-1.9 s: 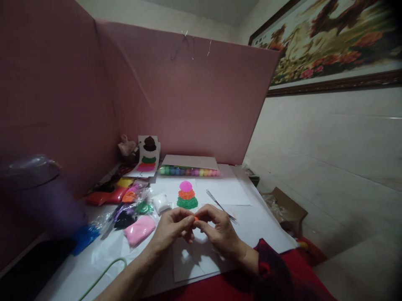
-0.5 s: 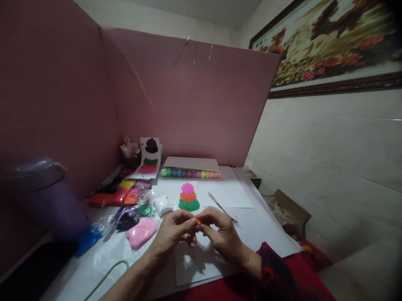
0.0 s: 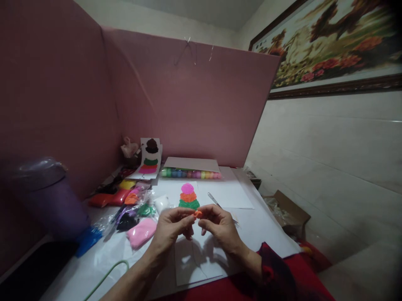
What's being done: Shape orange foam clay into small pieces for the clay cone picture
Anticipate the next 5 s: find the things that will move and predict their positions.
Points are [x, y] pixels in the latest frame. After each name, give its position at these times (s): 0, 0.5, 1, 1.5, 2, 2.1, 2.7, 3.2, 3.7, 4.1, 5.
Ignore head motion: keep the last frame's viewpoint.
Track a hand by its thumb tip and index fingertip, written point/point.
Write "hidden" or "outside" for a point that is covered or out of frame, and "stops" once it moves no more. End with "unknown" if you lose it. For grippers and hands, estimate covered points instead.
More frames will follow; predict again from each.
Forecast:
small piece of orange foam clay: [198, 214] [196, 220] [196, 215] [194, 212] [198, 218] [198, 218] [198, 220] [200, 219] [196, 226] [199, 226] [198, 219]
left hand: [196, 215]/[196, 212] [200, 218]/[198, 225] [196, 217]/[195, 213] [193, 218]/[196, 213] [198, 215]/[199, 220] [197, 215]/[201, 221] [199, 219]/[197, 218] [201, 218]/[200, 216] [199, 221]/[197, 225] [199, 221]/[197, 227] [198, 219]/[198, 213]
right hand: [198, 221]/[198, 213] [198, 225]/[195, 222] [201, 222]/[196, 220] [205, 216]/[198, 214] [198, 223]/[198, 217] [199, 222]/[199, 221] [199, 222]/[202, 223] [203, 215]/[202, 218] [199, 230]/[196, 226] [200, 230]/[197, 227] [201, 217]/[199, 217]

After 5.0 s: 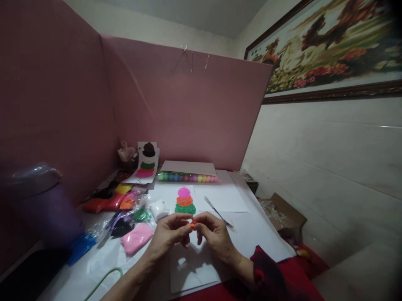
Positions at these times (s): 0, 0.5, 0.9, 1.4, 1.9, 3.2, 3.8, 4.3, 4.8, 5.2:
left hand: [193, 225]/[193, 219] [193, 224]/[193, 226] [193, 224]/[192, 229] [188, 218]/[186, 217] [194, 226]/[192, 230] [194, 224]/[195, 223] [193, 223]/[191, 224] [192, 224]/[192, 219] [196, 227]/[197, 225] [195, 226]/[195, 226]
right hand: [196, 224]/[194, 224] [193, 230]/[191, 224] [194, 229]/[191, 228] [195, 220]/[197, 221] [192, 232]/[192, 228] [192, 231]/[192, 224] [193, 228]/[193, 226] [196, 220]/[194, 219] [194, 226]/[193, 221] [194, 226]/[194, 226]

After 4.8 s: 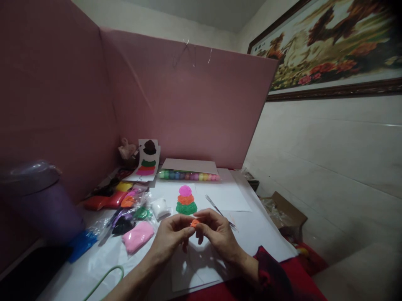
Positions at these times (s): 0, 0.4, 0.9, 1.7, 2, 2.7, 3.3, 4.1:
right hand: [196, 225]/[195, 220] [196, 225]/[195, 225] [196, 223]/[199, 224] [198, 220]/[194, 217] [199, 220]/[197, 221] [197, 222]/[198, 225] [195, 228]/[193, 223] [199, 216]/[200, 218]

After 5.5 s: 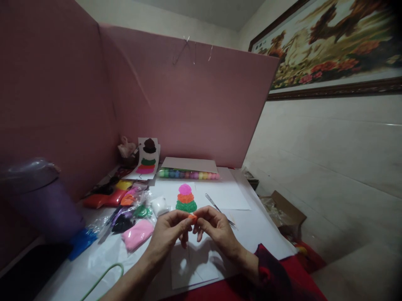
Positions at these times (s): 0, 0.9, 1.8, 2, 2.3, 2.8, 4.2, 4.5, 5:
left hand: [194, 218]/[195, 222] [194, 219]/[195, 215] [192, 218]/[192, 219] [197, 224]/[196, 221] [196, 222]/[197, 221] [196, 220]/[195, 223] [196, 220]/[193, 226] [195, 220]/[195, 222] [193, 218]/[193, 213]
right hand: [197, 219]/[195, 218] [196, 225]/[195, 223] [200, 214]/[200, 215] [199, 216]/[197, 217] [195, 227]/[193, 222] [195, 224]/[195, 223] [195, 227]/[192, 225] [196, 225]/[196, 227] [198, 218]/[196, 212]

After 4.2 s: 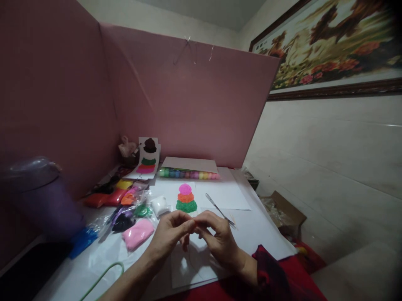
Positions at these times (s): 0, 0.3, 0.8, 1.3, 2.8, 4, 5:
left hand: [196, 220]/[193, 225] [195, 220]/[195, 222] [193, 217]/[193, 213] [196, 219]/[197, 221] [197, 223]/[193, 226] stops
right hand: [195, 227]/[192, 225] [196, 225]/[196, 226] [198, 218]/[197, 212] [195, 227]/[194, 223] [193, 226]/[194, 226] [197, 223]/[199, 224] [195, 226]/[193, 223]

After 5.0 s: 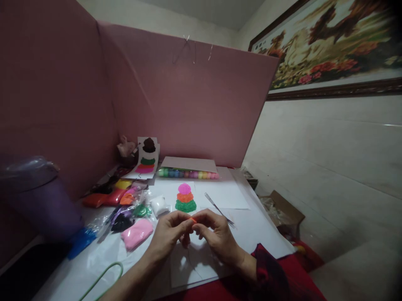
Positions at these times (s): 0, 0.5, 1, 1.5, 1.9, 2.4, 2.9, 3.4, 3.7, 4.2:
left hand: [194, 217]/[193, 224] [195, 219]/[194, 223] [195, 222]/[195, 219] [195, 220]/[196, 222] [194, 219]/[193, 221] [196, 227]/[196, 215] [197, 222]/[197, 224] [196, 220]/[196, 222] [194, 219]/[195, 219] [195, 220]/[196, 213]
right hand: [194, 225]/[192, 223] [194, 224]/[195, 223] [200, 213]/[198, 213] [193, 227]/[193, 220] [195, 220]/[198, 222] [198, 214]/[198, 216] [193, 223]/[193, 221] [194, 224]/[195, 224] [200, 212]/[201, 215] [195, 225]/[191, 218]

